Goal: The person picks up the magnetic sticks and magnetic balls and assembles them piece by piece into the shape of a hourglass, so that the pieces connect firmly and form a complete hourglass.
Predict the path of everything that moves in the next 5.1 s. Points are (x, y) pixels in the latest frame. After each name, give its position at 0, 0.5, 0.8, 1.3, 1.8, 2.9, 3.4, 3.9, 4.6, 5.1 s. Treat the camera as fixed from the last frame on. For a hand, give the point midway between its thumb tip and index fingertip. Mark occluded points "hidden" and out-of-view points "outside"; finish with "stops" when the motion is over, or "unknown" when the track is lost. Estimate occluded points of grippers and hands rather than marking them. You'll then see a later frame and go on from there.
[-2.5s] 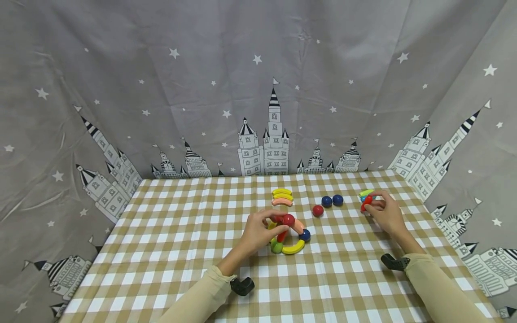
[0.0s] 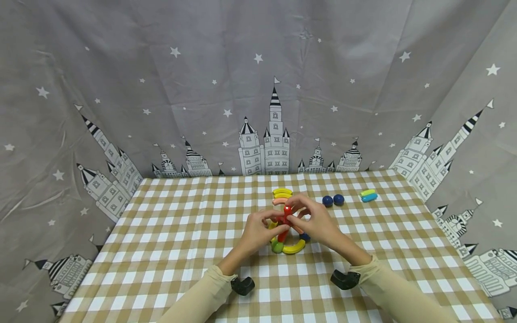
light blue magnetic stick: (369, 197) (369, 197) (369, 197) (369, 197) hidden (367, 198) (371, 199) (371, 201) (363, 201) (347, 203)
right hand: (276, 211) (275, 210) (275, 210) (304, 198) (343, 188) (363, 192) (361, 195) (359, 201) (349, 198) (335, 201)

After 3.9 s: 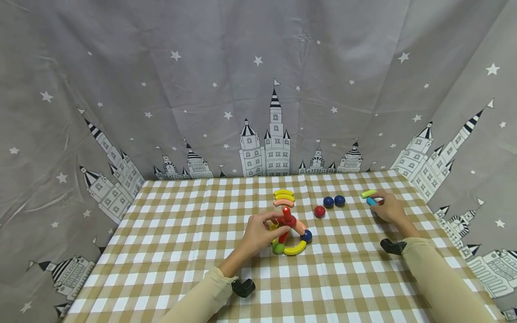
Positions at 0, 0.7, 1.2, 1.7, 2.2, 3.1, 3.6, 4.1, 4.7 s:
light blue magnetic stick: (372, 202) (364, 201) (347, 204) (325, 205) (307, 210) (298, 212) stops
right hand: (361, 202) (350, 199) (336, 202) (315, 204) (299, 210) (289, 211) (288, 210) (308, 203) (329, 196)

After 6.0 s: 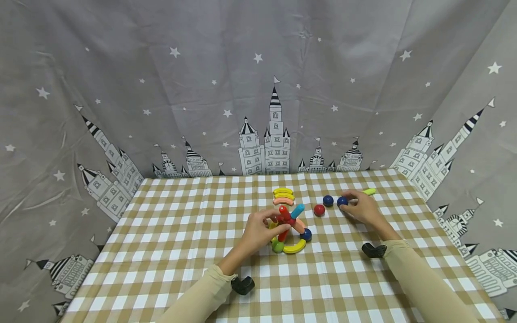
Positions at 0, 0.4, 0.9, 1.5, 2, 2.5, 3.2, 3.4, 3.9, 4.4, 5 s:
short red magnetic stick: (284, 213) (284, 213) (284, 213) (284, 213) (284, 213) (284, 213) (297, 218) stops
light blue magnetic stick: (297, 211) (297, 211) (297, 211) (297, 211) (297, 211) (297, 211) (310, 217) stops
dark blue magnetic ball: (343, 203) (344, 205) (346, 201) (326, 199) (307, 202) (308, 204) (321, 208) stops
multicolored magnetic hourglass base: (290, 236) (290, 236) (290, 236) (290, 236) (290, 236) (290, 237) (302, 242) stops
left hand: (279, 222) (279, 222) (279, 222) (279, 222) (279, 221) (280, 221) (291, 227) stops
right hand: (331, 200) (333, 203) (333, 199) (314, 199) (296, 202) (297, 204) (309, 208) (309, 208) (309, 208) (304, 210) (300, 213)

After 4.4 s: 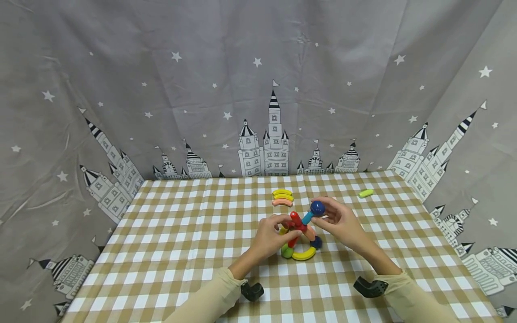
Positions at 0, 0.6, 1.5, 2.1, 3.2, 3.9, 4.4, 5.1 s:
short red magnetic stick: (296, 219) (296, 219) (295, 218) (302, 221) (319, 222) (319, 222) (316, 216) (311, 209)
light blue magnetic stick: (308, 218) (308, 218) (308, 217) (317, 222) (334, 223) (334, 223) (329, 216) (324, 210)
dark blue magnetic ball: (317, 208) (317, 209) (317, 208) (327, 213) (345, 214) (345, 215) (340, 208) (334, 201)
red magnetic ball: (317, 211) (317, 211) (317, 211) (317, 211) (318, 211) (316, 209) (302, 202) (302, 200)
multicolored magnetic hourglass base: (301, 243) (300, 243) (299, 243) (306, 245) (322, 246) (322, 247) (318, 240) (313, 233)
left hand: (290, 227) (290, 226) (274, 223) (276, 218) (309, 208) (308, 208) (294, 202) (295, 200)
right hand: (302, 210) (299, 213) (290, 222) (298, 225) (314, 226) (314, 226) (310, 220) (305, 212)

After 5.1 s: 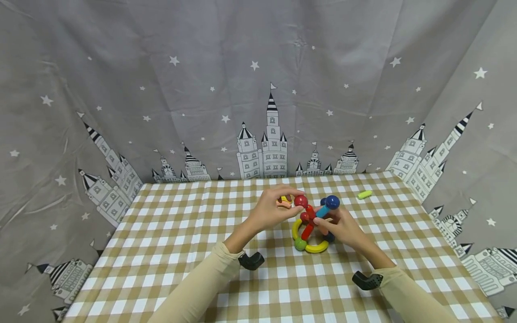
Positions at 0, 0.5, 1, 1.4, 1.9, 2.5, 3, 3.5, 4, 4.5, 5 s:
curved pink magnetic stick: (283, 204) (283, 204) (283, 204) (283, 204) (283, 204) (283, 204) (283, 204) (281, 204) (281, 207) (279, 215) (282, 216)
left hand: (294, 202) (296, 203) (296, 205) (301, 207) (303, 207) (290, 200) (270, 200) (270, 204) (269, 208) (268, 216) (277, 213)

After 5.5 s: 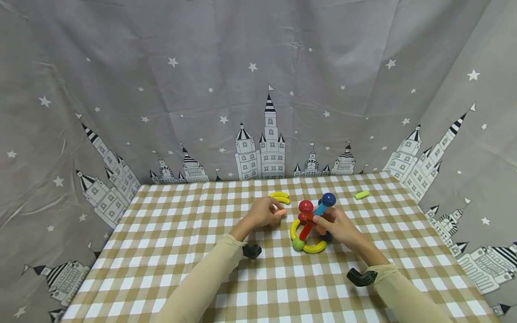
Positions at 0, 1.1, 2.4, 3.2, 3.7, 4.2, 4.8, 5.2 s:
light blue magnetic stick: (321, 209) (320, 208) (318, 205) (316, 204) (313, 203) stops
dark blue magnetic ball: (329, 199) (328, 198) (323, 192) (321, 190) (315, 189) (314, 188) stops
curved pink magnetic stick: (279, 213) (301, 190) (305, 193) (307, 195) (302, 196) stops
left hand: (275, 212) (295, 187) (298, 189) (298, 192) (294, 192) (292, 193) stops
right hand: (302, 214) (301, 213) (304, 205) (303, 204) (302, 206) (323, 200) (348, 194) (350, 194)

